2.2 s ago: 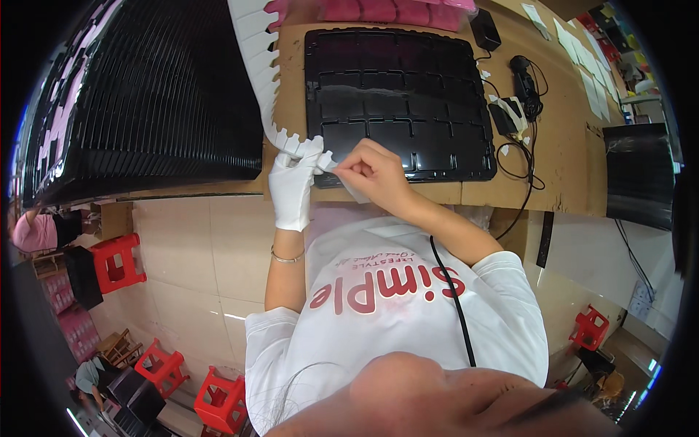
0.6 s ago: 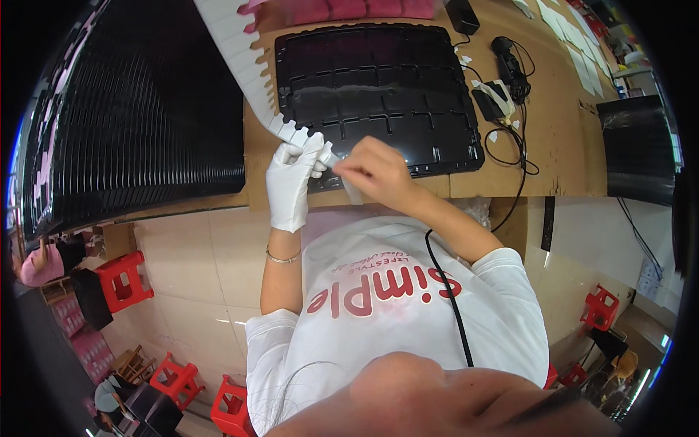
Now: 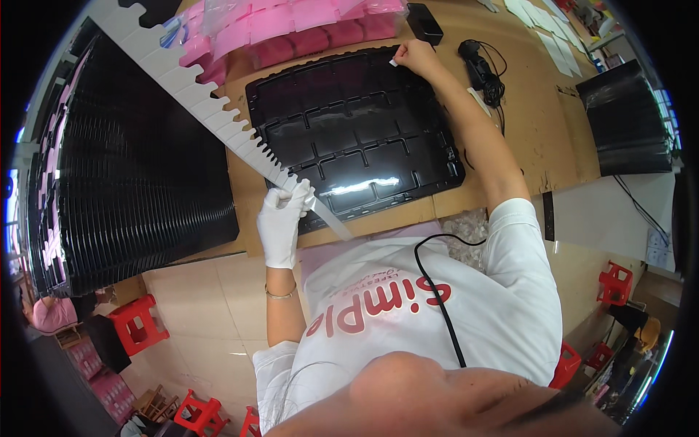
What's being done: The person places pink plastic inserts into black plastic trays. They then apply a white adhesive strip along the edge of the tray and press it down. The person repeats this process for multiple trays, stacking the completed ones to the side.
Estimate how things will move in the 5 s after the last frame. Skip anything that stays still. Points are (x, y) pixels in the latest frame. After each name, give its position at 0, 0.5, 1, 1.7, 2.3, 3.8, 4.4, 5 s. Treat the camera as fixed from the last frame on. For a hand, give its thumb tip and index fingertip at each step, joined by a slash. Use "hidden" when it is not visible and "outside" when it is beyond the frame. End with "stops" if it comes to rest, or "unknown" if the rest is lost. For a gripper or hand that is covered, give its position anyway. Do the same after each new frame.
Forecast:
white notched adhesive strip: (208, 109) (214, 110) (248, 106) (242, 118) (231, 113) (199, 116) stops
pink slotted insert sheet: hidden hidden hidden hidden hidden (303, 30) (335, 84) (351, 123)
left hand: (305, 184)/(301, 198) (310, 186)/(305, 192) (344, 180)/(341, 179) (347, 185)/(340, 180) (354, 226)/(349, 223) (211, 103)/(239, 94) (271, 166)/(272, 171) (288, 194)/(277, 200)
right hand: (395, 60)/(399, 58) (404, 87)/(398, 84) (363, 204)/(366, 197) (436, 158)/(440, 155) (522, 248)/(527, 243) (346, 49)/(373, 19) (439, 114)/(446, 102) (438, 144)/(445, 134)

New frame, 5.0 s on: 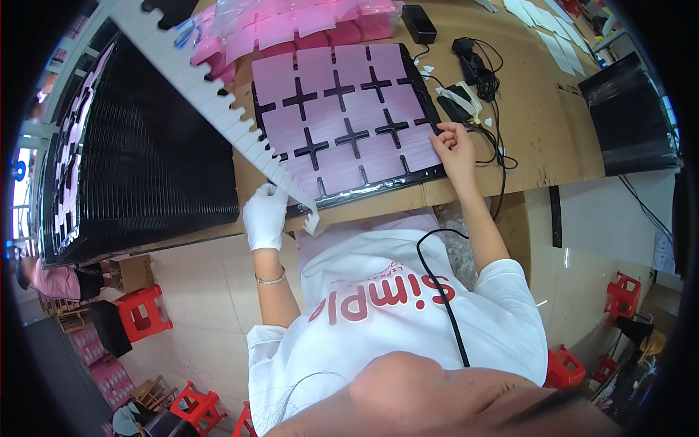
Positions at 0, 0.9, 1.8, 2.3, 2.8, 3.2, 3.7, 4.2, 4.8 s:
black plastic tray: (346, 118) (346, 118) (356, 131) (346, 106) (41, 160) (70, 150) (56, 187) hidden hidden
pink slotted insert sheet: (345, 115) (348, 119) (350, 120) (338, 87) (37, 159) (69, 148) (54, 185) hidden hidden
left hand: (286, 181)/(277, 188) (283, 103)/(272, 94) (275, 186)/(265, 181) (208, 171)/(198, 137) unknown
right hand: (431, 136)/(438, 127) (394, 69)/(397, 63) (449, 150)/(444, 128) (499, 146)/(485, 111) (503, 157)/(482, 132) (489, 153)/(469, 132) (478, 159)/(451, 143) (489, 173)/(463, 159) (495, 193)/(472, 183)

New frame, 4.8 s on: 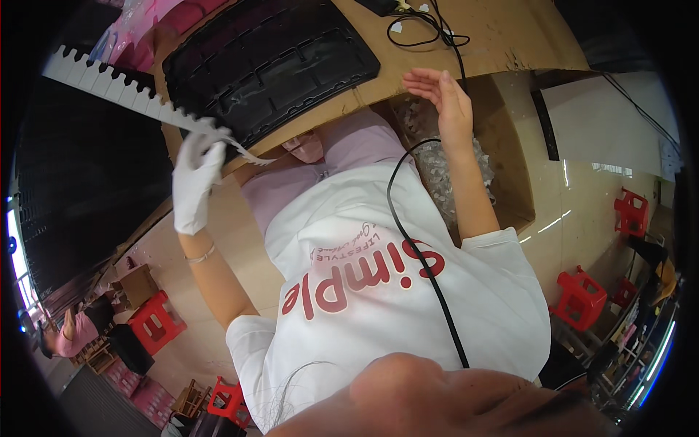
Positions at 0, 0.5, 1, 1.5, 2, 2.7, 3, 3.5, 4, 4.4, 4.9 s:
white notched adhesive strip: (147, 104) (147, 104) (147, 104) (167, 109) (100, 191) (150, 125) (159, 108) (193, 49) (189, 51) (170, 75) (163, 106)
left hand: (217, 147)/(210, 132) (259, 140)/(245, 125) (248, 132)/(240, 117) (245, 121)/(249, 117) (150, 165)/(154, 153) (214, 161)/(215, 165) (196, 144)/(198, 146) (222, 128)/(224, 130) (221, 127)/(222, 127) (203, 133)/(206, 144) (191, 155)/(194, 158)
right hand: (448, 73)/(418, 70) (360, 79)/(352, 63) (358, 61)/(356, 48) (341, 57)/(324, 53) (260, 164)/(245, 144) (241, 166)/(236, 163) (211, 102)/(209, 97) (192, 55)/(196, 49) (198, 52)/(199, 48) (235, 94)/(229, 98) (217, 145)/(216, 140)

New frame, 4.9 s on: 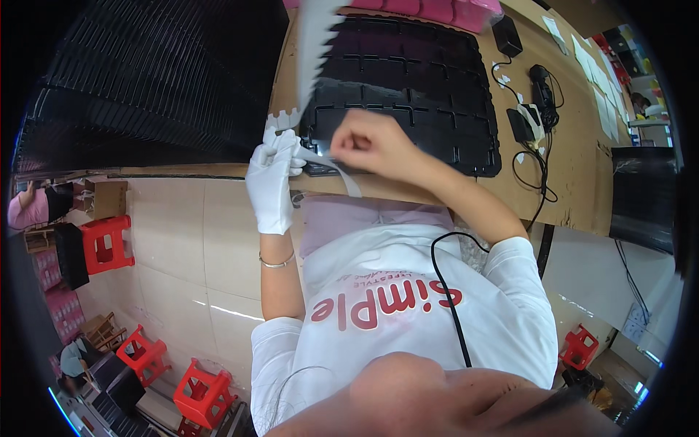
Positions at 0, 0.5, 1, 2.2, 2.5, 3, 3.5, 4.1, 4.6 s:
white notched adhesive strip: (308, 71) (327, 75) (333, 72) (363, 33) (359, 31) (379, 36) (424, 61) (461, 75) (486, 92)
left hand: (293, 141)/(292, 145) (312, 146)/(308, 155) (320, 147)/(311, 157) (350, 130)/(342, 138) (346, 128)/(341, 132) (352, 131)/(347, 137) (385, 145)/(377, 152) (406, 160)/(398, 166) (425, 156)/(422, 159)
right hand: (336, 155)/(338, 149) (332, 141)/(337, 137) (356, 139)/(348, 138) (454, 46)/(458, 45) (456, 48)/(461, 49) (487, 65)/(482, 65) (435, 105)/(441, 100) (457, 178)/(451, 183) (436, 180)/(442, 175)

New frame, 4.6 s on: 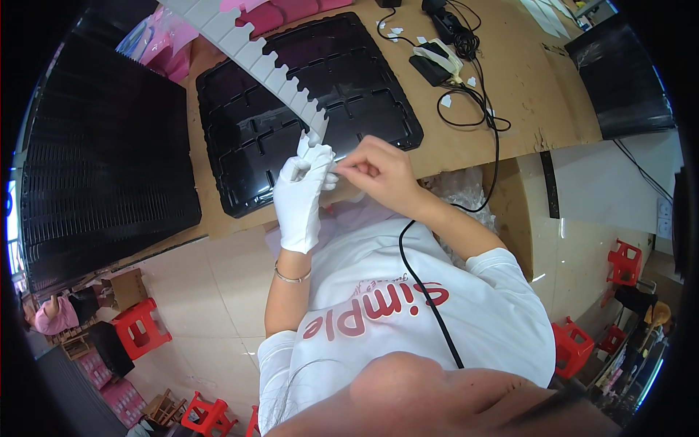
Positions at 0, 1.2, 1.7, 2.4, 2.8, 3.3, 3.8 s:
white notched adhesive strip: (273, 79) (221, 112) (153, 84) stops
pink slotted insert sheet: hidden hidden outside outside outside outside (256, 9)
left hand: (323, 154)/(323, 158) (330, 225)/(326, 208) (213, 83)/(219, 90) (218, 50)/(214, 55) (258, 5)/outside (236, 10)/(225, 2) (238, 36)/(229, 21)
right hand: (342, 172)/(347, 165) (499, 221)/(496, 206) (290, 11)/outside outside outside (299, 10)/outside (314, 21)/(311, 21)

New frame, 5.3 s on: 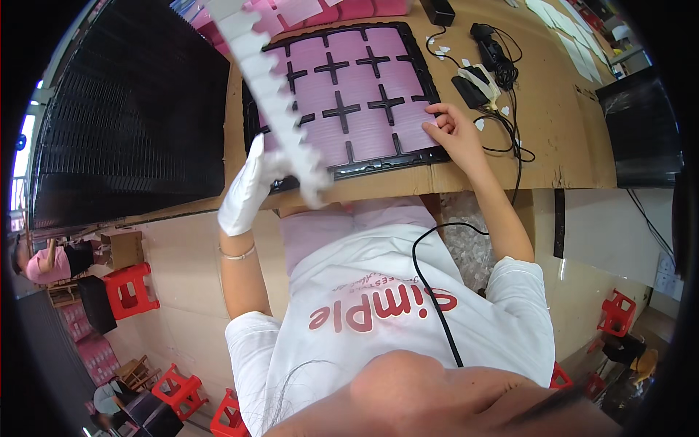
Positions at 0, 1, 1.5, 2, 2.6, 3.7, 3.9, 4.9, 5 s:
white notched adhesive strip: (271, 96) (271, 96) (271, 96) (271, 96) (271, 96) (271, 96) (271, 96) (283, 72) (287, 92)
black plastic tray: (341, 101) (341, 101) (341, 101) (344, 101) (282, 65) (59, 117) (37, 136) (37, 136) hidden
pink slotted insert sheet: (337, 93) (339, 95) (339, 90) (341, 93) (282, 54) (56, 117) (34, 135) (34, 135) hidden
left hand: (256, 151)/(292, 141) (284, 74)/(269, 62) (289, 168)/(295, 147) (248, 154)/(249, 156) (114, 187)/(116, 157) unknown
right hand: (423, 127)/(426, 112) (382, 52)/(392, 34) (426, 149)/(415, 130) (459, 116)/(447, 99) (532, 140)/(510, 102) (500, 142)/(486, 128) (488, 136)/(470, 121) (384, 106)/(367, 99) (369, 117)/(354, 107)

